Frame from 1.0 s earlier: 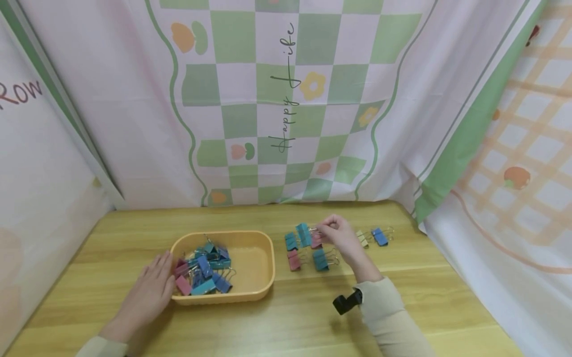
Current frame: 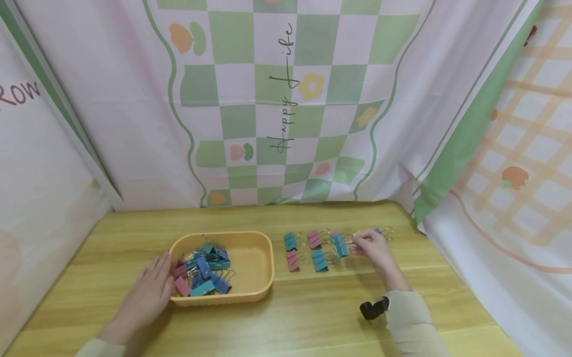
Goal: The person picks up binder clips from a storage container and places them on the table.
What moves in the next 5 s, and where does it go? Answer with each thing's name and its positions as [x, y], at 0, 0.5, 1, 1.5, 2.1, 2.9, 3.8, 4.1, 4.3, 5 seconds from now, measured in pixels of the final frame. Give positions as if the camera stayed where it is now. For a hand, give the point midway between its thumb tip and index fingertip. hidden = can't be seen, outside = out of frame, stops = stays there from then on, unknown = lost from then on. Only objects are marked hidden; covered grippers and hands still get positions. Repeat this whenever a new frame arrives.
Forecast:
teal binder clip: [340, 246] [345, 255] stops
right hand: [366, 239] [370, 247] [370, 251] [373, 251] [375, 231] [324, 205] [267, 227] [253, 241] [249, 249] [242, 267]

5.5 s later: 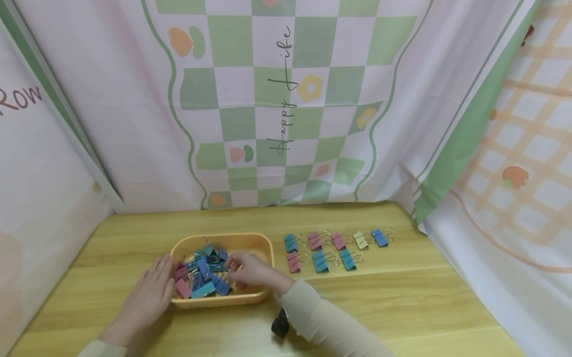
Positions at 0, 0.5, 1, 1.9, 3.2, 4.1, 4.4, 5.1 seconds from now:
blue binder clip: [222, 287] [222, 287] [224, 284] [253, 255] [310, 228] [355, 236] [363, 243] [370, 255]
right hand: [238, 274] [237, 274] [242, 268] [273, 238] [336, 215] [381, 226] [389, 232] [395, 245]

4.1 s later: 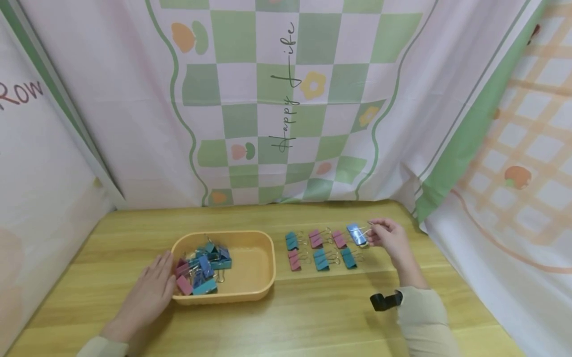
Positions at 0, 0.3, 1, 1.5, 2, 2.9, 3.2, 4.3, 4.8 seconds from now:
blue binder clip: [357, 235] [364, 242] [371, 254] stops
right hand: [383, 225] [391, 231] [396, 244] [395, 247] [399, 241] [373, 200] [355, 195] [270, 212] [242, 231]

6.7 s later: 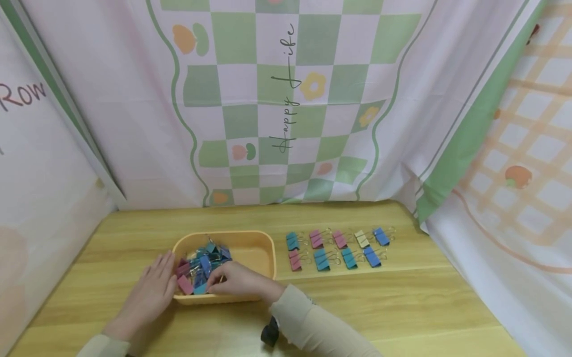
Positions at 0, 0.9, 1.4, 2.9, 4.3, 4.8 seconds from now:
teal binder clip: [201, 289] [218, 285] [229, 271] [299, 229] [361, 228] [384, 237]
right hand: [219, 291] [230, 273] [245, 257] [319, 216] [382, 217] [406, 226]

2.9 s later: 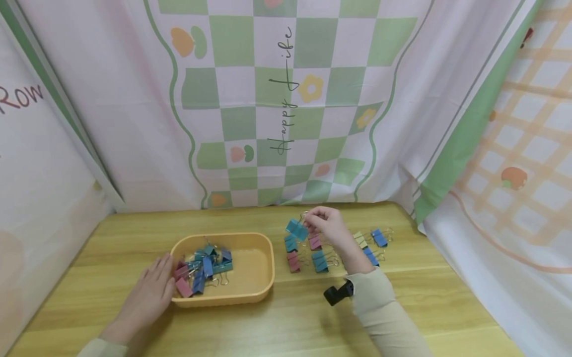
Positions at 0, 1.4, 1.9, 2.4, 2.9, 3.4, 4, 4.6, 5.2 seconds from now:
teal binder clip: [298, 230] [359, 229] [382, 238] [393, 247] [394, 255] stops
right hand: [317, 218] [379, 218] [404, 227] [414, 235] [413, 244] [414, 245] [421, 237] [396, 213] [344, 199]

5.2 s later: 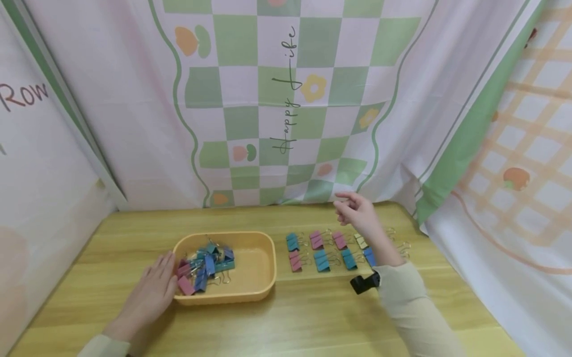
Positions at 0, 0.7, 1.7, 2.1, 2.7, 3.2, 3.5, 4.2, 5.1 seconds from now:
right hand: [346, 198] [287, 201] [236, 227] [231, 234] [226, 231] [225, 244] [227, 248] [224, 249] [230, 249]

